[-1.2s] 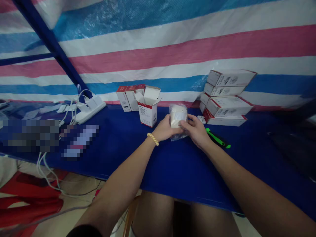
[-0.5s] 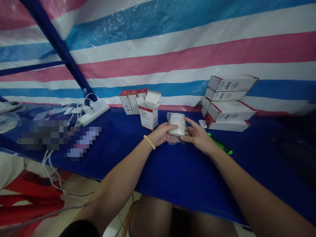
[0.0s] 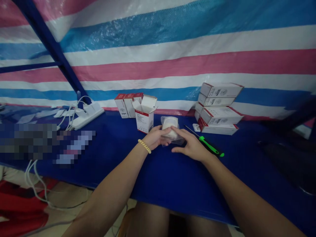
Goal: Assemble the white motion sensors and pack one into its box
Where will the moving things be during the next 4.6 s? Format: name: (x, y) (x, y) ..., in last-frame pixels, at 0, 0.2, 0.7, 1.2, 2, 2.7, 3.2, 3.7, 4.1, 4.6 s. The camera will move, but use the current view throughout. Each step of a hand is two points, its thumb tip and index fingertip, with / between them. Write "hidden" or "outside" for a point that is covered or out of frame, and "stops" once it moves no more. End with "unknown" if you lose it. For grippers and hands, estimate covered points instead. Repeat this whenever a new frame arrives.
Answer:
white motion sensor in clear bag: (170, 128) (169, 128) (171, 133) (175, 129) (177, 132) (181, 140) (184, 136) (191, 131) (189, 127) (187, 129)
red and white product box: (145, 118) (145, 118) (145, 118) (145, 118) (145, 118) (145, 118) (145, 115) (154, 119) (161, 128) (166, 130)
left hand: (172, 128)/(171, 129) (171, 129)/(173, 131) (176, 129)/(171, 136) (175, 131)/(178, 132) (169, 126)/(168, 133) (176, 132)/(170, 139) (154, 116)/(132, 111) (161, 124)/(148, 110) (164, 133)/(170, 118) (171, 137)/(173, 119)
right hand: (171, 149)/(170, 126) (175, 138)/(171, 129) (179, 137)/(172, 138) (182, 131)/(180, 129) (180, 129)/(183, 137) (172, 144)/(179, 124) (180, 132)/(183, 131) (188, 129)/(194, 123) (180, 129)/(195, 122) (183, 131)/(193, 117)

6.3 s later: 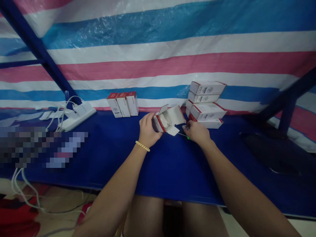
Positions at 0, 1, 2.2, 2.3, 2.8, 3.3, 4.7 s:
red and white product box: (160, 122) (167, 128) (169, 138) (169, 138) (171, 137) (170, 137) (162, 130)
left hand: (162, 129)/(156, 113) (178, 136)/(165, 120) (169, 126)/(164, 121) (169, 125)/(165, 121) (168, 127)/(163, 115) (166, 125)/(164, 121) (159, 130)/(158, 115)
right hand: (185, 128)/(186, 126) (176, 124)/(176, 122) (176, 124)/(176, 121) (176, 124)/(177, 121) (181, 121)/(183, 119) (176, 127)/(174, 121) (160, 139)/(165, 121)

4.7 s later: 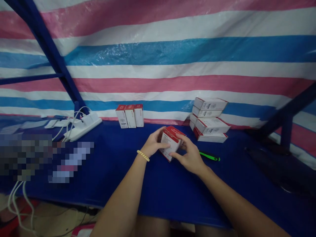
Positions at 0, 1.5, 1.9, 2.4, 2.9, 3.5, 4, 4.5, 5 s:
red and white product box: (171, 143) (221, 123) (217, 122) stops
red and white product box: (139, 116) (139, 116) (139, 116) (140, 116) (162, 126) (174, 141) (174, 141) (174, 143) (176, 144)
left hand: (169, 143)/(167, 128) (158, 132)/(156, 129) (144, 128)/(146, 132) (137, 134)/(135, 129) (145, 138)/(144, 135) (177, 149)/(176, 134) (176, 152)/(173, 132) (175, 155)/(174, 138) (181, 154)/(179, 135)
right hand: (170, 152)/(175, 135) (218, 118)/(233, 117) (160, 121)/(160, 114) (137, 119)/(140, 109) (164, 129)/(170, 119) (179, 150)/(182, 130) (181, 151)/(180, 135) (185, 148)/(181, 133) (186, 145)/(184, 136)

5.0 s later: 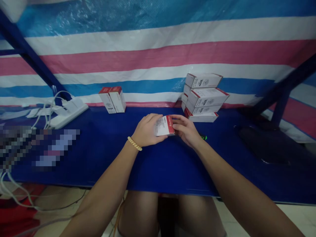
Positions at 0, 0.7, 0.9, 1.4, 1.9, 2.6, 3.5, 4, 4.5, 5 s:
red and white product box: (161, 126) (156, 128) (155, 125) (152, 125) (152, 126) (151, 122) (154, 125) (152, 120) (150, 114) (150, 117)
small white mounting bracket: hidden hidden hidden hidden hidden hidden hidden (186, 115) (178, 117) (168, 137)
left hand: (166, 135)/(163, 115) (162, 136)/(169, 118) (160, 135)/(169, 124) (162, 136)/(167, 125) (162, 135)/(169, 120) (161, 129)/(159, 107) (166, 136)/(165, 113) (163, 129)/(156, 107) (159, 123)/(147, 102) (159, 127)/(151, 105)
right hand: (171, 125)/(170, 117) (179, 129)/(173, 118) (179, 127)/(175, 118) (180, 127)/(182, 121) (173, 122)/(173, 117) (171, 124)/(169, 126) (169, 127)/(168, 118) (188, 115)/(184, 114) (179, 115)/(179, 122) (167, 135)/(175, 139)

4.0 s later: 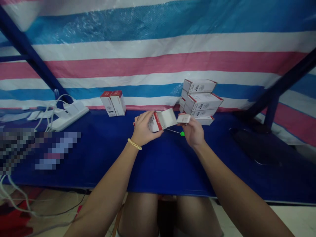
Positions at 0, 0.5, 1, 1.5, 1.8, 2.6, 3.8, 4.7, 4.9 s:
red and white product box: (152, 122) (150, 117) (150, 120) (153, 125) (152, 123) (150, 119) (154, 124) (155, 128) (155, 128)
small white mounting bracket: (184, 118) (176, 120) (167, 139) stops
tiny white plastic fitting: hidden hidden hidden hidden (170, 126) (171, 128) (170, 135) stops
left hand: (162, 131)/(155, 110) (158, 125)/(147, 106) (159, 130)/(150, 109) (162, 134)/(159, 112) (162, 133)/(156, 111) (159, 127)/(148, 107) (163, 134)/(157, 112) (164, 138)/(165, 117) (163, 137)/(164, 115)
right hand: (186, 118)/(182, 117) (177, 118)/(177, 125) (166, 138)/(174, 141) (164, 134)/(159, 129) (167, 128)/(169, 127) (168, 128)/(168, 127) (169, 127)/(166, 125) (168, 130)/(166, 133) (170, 129)/(168, 131)

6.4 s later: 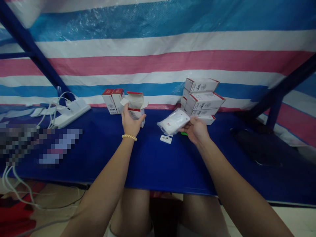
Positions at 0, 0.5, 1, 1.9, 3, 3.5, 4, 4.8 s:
white motion sensor: (175, 122) (169, 128) (164, 128) (166, 124) (175, 121) (192, 113) (183, 114) (168, 124)
clear plastic bag: (174, 122) (168, 129) (163, 128) (166, 124) (164, 122) (166, 117) (156, 118) (153, 115)
left hand: (144, 114)/(129, 102) (152, 117)/(143, 109) (167, 127)/(164, 120) (158, 115)/(159, 118) (162, 120)/(160, 118) (159, 124)/(158, 113) (161, 126)/(153, 112) (167, 123)/(164, 114)
right hand: (187, 114)/(188, 117) (181, 115)/(182, 119) (179, 118)/(177, 118) (177, 121)/(179, 118) (183, 114)/(183, 118) (204, 108)/(196, 112) (193, 111)/(187, 112) (163, 136)/(168, 121)

